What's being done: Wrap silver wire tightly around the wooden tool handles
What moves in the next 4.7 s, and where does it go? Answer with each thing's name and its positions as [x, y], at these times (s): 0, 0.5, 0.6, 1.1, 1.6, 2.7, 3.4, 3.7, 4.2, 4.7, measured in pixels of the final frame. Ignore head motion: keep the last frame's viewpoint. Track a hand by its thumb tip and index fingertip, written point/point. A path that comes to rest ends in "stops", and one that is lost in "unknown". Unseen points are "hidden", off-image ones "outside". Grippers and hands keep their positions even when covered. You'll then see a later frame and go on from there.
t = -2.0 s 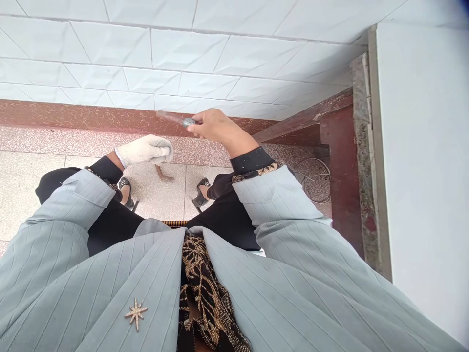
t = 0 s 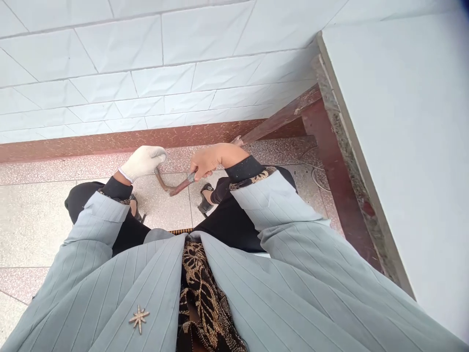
wire-wrapped wooden handle: [192, 177] [187, 147] [186, 143] [189, 167] [197, 174] [219, 103] [339, 62] [314, 63] [177, 128] [191, 129]
coil of silver wire: [160, 160] [174, 172] [175, 174] [173, 173] [171, 172] [168, 160] hidden hidden hidden [164, 153]
left hand: [162, 157]/[163, 161] [177, 171]/[175, 176] [178, 173]/[175, 177] [172, 166]/[172, 172] [175, 170]/[175, 176] [167, 143]/[175, 152] [133, 164]/[133, 166] [134, 170]/[138, 160] [175, 140]/[178, 127] [166, 153]/[170, 157]
right hand: [196, 181]/[199, 179] [186, 154]/[193, 159] [184, 149]/[191, 154] [191, 178]/[197, 176] [196, 176]/[203, 174] [213, 97]/[209, 109] [357, 42]/[289, 55] [320, 54]/[272, 67] [167, 125]/[179, 136] [185, 134]/[190, 138]

